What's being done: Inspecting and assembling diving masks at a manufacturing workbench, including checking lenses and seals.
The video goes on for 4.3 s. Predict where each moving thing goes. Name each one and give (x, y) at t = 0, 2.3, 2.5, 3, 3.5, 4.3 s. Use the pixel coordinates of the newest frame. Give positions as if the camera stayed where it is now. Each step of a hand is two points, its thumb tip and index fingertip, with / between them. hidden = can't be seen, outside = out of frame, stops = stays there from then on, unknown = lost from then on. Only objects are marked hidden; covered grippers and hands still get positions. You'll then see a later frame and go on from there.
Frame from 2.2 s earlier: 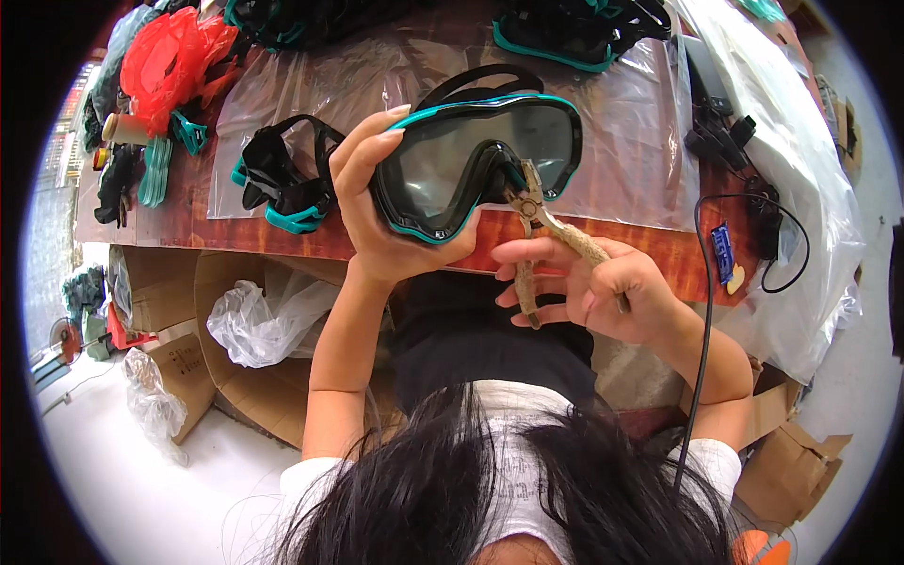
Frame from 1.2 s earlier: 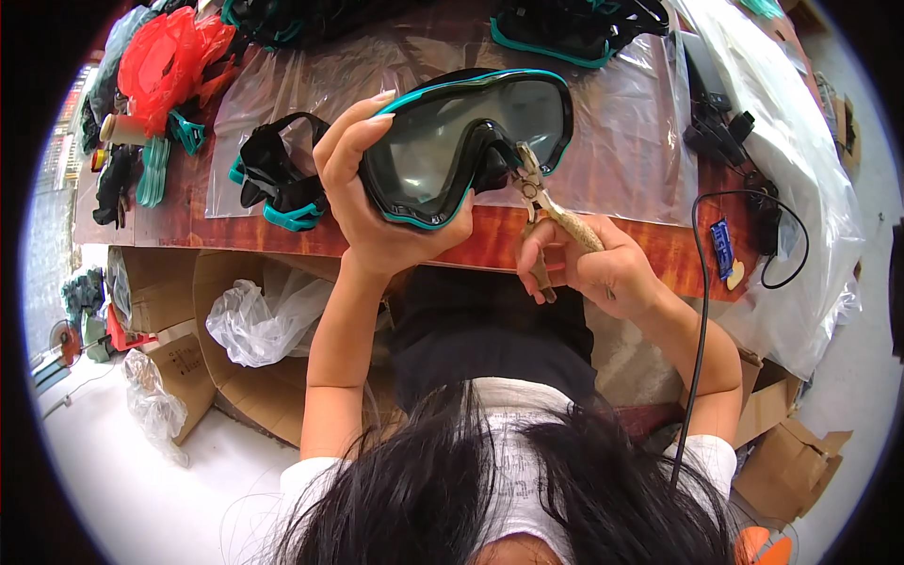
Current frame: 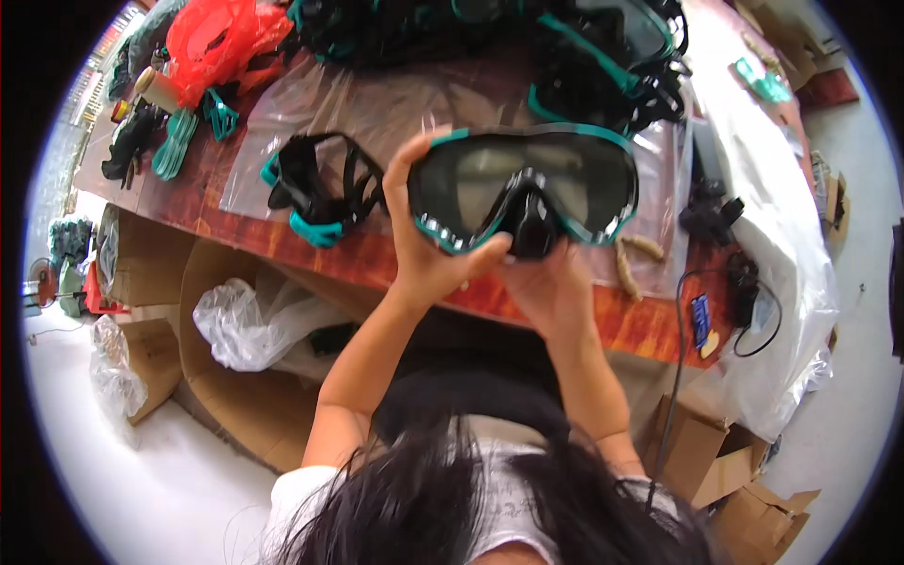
black and teal diving mask: (319, 188) (472, 130) (510, 169) (543, 180) (534, 193) (510, 187)
left hand: (510, 244)/(424, 139) (435, 139)/(458, 121) (470, 171)/(503, 148) (428, 204)/(410, 171) (504, 241)/(487, 113) (481, 222)/(440, 123)
right hand: (571, 245)/(529, 194) (488, 250)/(513, 203) (567, 235)/(625, 200) (629, 198)/(628, 179) (616, 192)/(601, 184) (615, 262)/(645, 228)

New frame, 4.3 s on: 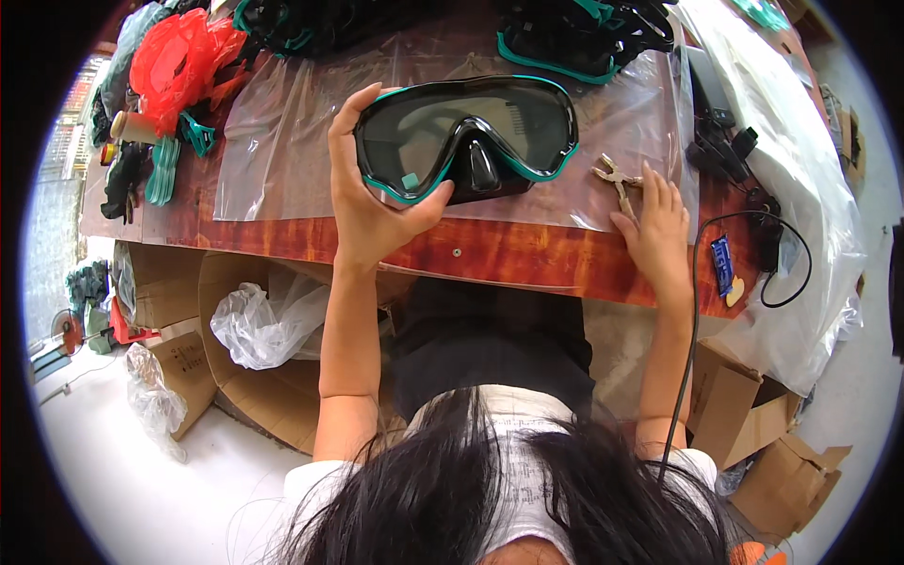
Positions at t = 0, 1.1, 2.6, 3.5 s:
black and teal diving mask: (469, 137) (494, 157) hidden hidden
pliers with tan handles: (621, 185) (548, 215) (612, 185) (612, 185)
left hand: (447, 181)/(375, 87) (480, 188)/(436, 125) unknown
right hand: (619, 203)/(647, 162) (574, 291)/(524, 248) (601, 209)/(618, 189) (605, 203)/(621, 183)

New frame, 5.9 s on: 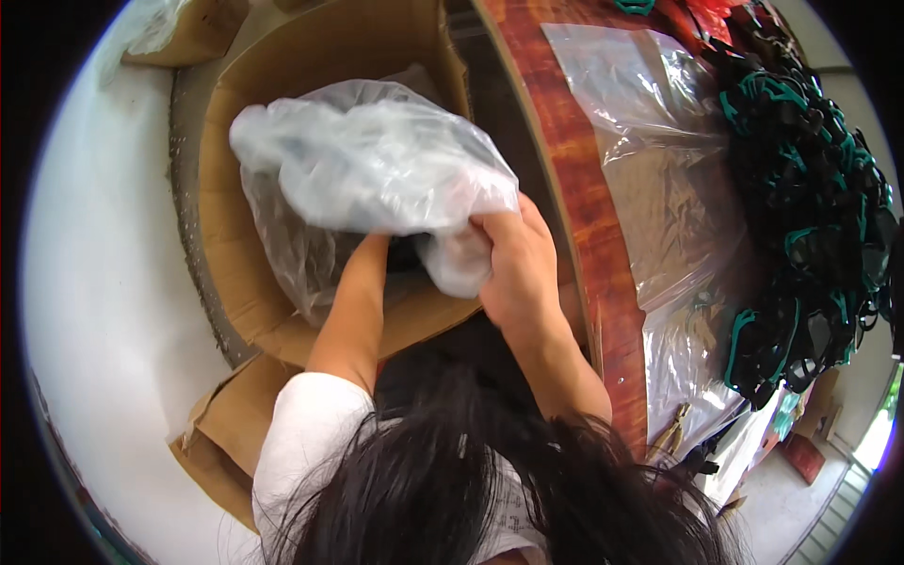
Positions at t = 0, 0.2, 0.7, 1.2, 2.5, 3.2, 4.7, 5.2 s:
black and teal diving mask: hidden hidden hidden hidden (748, 335) (729, 199) (735, 441) (736, 422)
black and teal diving mask: hidden hidden hidden hidden (811, 466) (718, 274) (737, 272) (737, 272)
crumpled translucent plastic bag: (374, 169) (333, 166) (322, 194) (352, 163) (403, 144) stops
left hand: (423, 207)/(422, 186) (433, 188)/(431, 166) (501, 184)/(501, 163) (443, 225)/(441, 209) (816, 445)/(862, 184) (653, 211)/(704, 173) (702, 441)/(790, 397) (706, 420)/(783, 381)
right hand: (472, 202)/(457, 178) (417, 198)/(389, 147) (397, 441)/(330, 426) (434, 399)/(344, 379) (534, 394)/(533, 338) (742, 342)/(784, 339) (702, 451)/(760, 467) (641, 431)/(674, 433)

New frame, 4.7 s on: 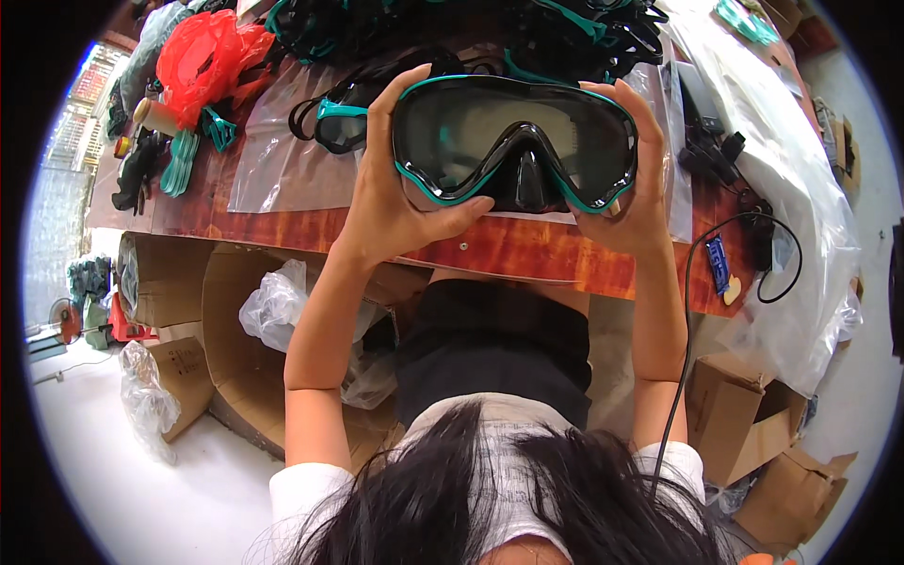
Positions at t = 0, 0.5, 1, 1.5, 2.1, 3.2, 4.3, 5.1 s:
black and teal diving mask: (514, 144) (494, 139) (533, 146) (549, 171) (529, 152) (471, 89) outside outside
pliers with tan handles: (613, 190) (613, 190) (612, 211) (572, 232) (572, 228) (622, 162) (629, 190) (629, 190)
left hand: (485, 202)/(422, 70) (473, 186)/(417, 80) (513, 190)/(479, 80) (520, 214)/(534, 118) (503, 190)/(488, 100) (463, 149)/(372, 71) outside outside
right hand: (566, 184)/(619, 85) (611, 226)/(627, 187) (618, 292)/(590, 225) (611, 293)/(561, 248) (600, 297)/(549, 246) (613, 189)/(632, 173) (615, 201)/(631, 189) (620, 201)/(634, 188)

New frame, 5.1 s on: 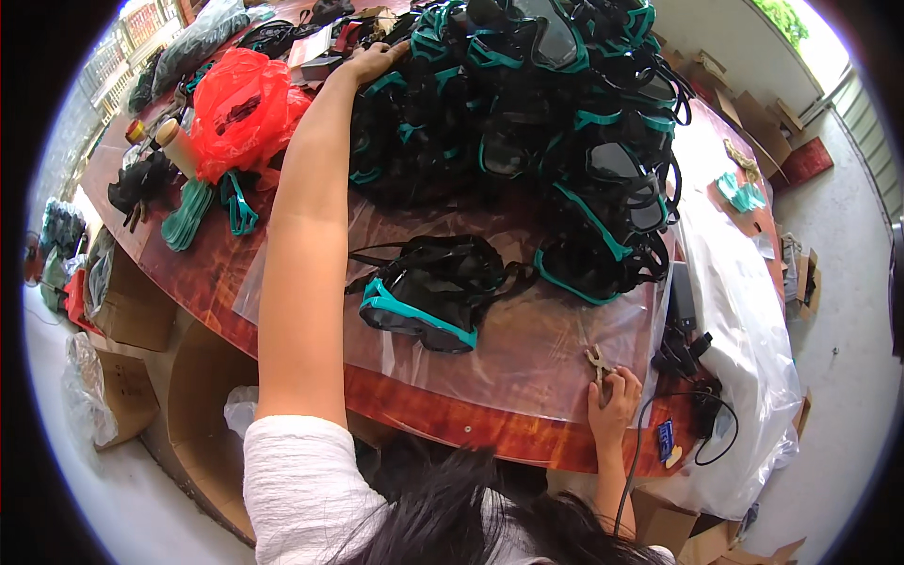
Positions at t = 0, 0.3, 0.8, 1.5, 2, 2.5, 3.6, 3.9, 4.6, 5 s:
black and teal diving mask: (421, 307) (421, 307) (421, 307) (514, 367) (545, 403) (537, 399) (545, 409) (549, 414) (536, 405) (540, 411)
pliers with tan handles: (600, 370) (600, 370) (600, 370) (600, 370) hidden hidden (534, 424) (536, 428) (534, 448) (548, 428)
left hand: (407, 49)/(386, 43) (387, 31)/(375, 30) (369, 313)/(358, 276) (481, 395)/(442, 319) (503, 409)/(494, 349) (512, 416)/(489, 347) (512, 417)/(518, 360) (512, 417)/(532, 367) (506, 415)/(491, 354) (513, 416)/(496, 374)
right hand: (595, 387)/(609, 379) (593, 383)/(608, 374) (508, 373)/(519, 352) (566, 368)/(578, 349) (611, 362)/(598, 355) (611, 358)/(592, 354) (564, 479)/(529, 438) (568, 480)/(528, 449) (562, 507)/(516, 468) (570, 490)/(530, 455)

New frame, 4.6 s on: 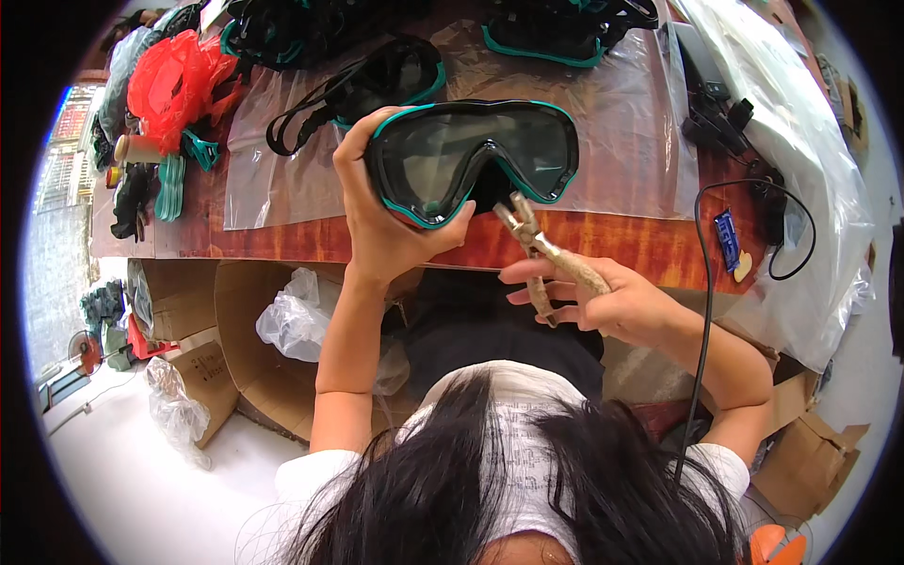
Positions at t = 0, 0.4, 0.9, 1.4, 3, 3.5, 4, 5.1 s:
black and teal diving mask: (475, 160) (473, 161) (458, 156) (519, 133) (702, 25) outside outside outside
black and teal diving mask: (391, 79) (391, 79) (391, 79) (391, 79) (391, 79) (391, 79) (391, 79) (458, 109)
pliers with tan handles: (540, 249) (540, 211) (532, 204) (601, 172) stops
left hand: (470, 200)/(388, 113) (478, 198)/(387, 127) (466, 193)/(367, 131) (529, 205)/(400, 143) (621, 76)/outside (382, 203)/(379, 187) (317, 171)/(278, 152) (389, 75)/(391, 81)
right hand: (586, 329)/(512, 275) (585, 297)/(515, 248) (576, 294)/(524, 262) (543, 195)/(544, 170) (723, 115)/(737, 110) outside outside (540, 114)/(549, 65)

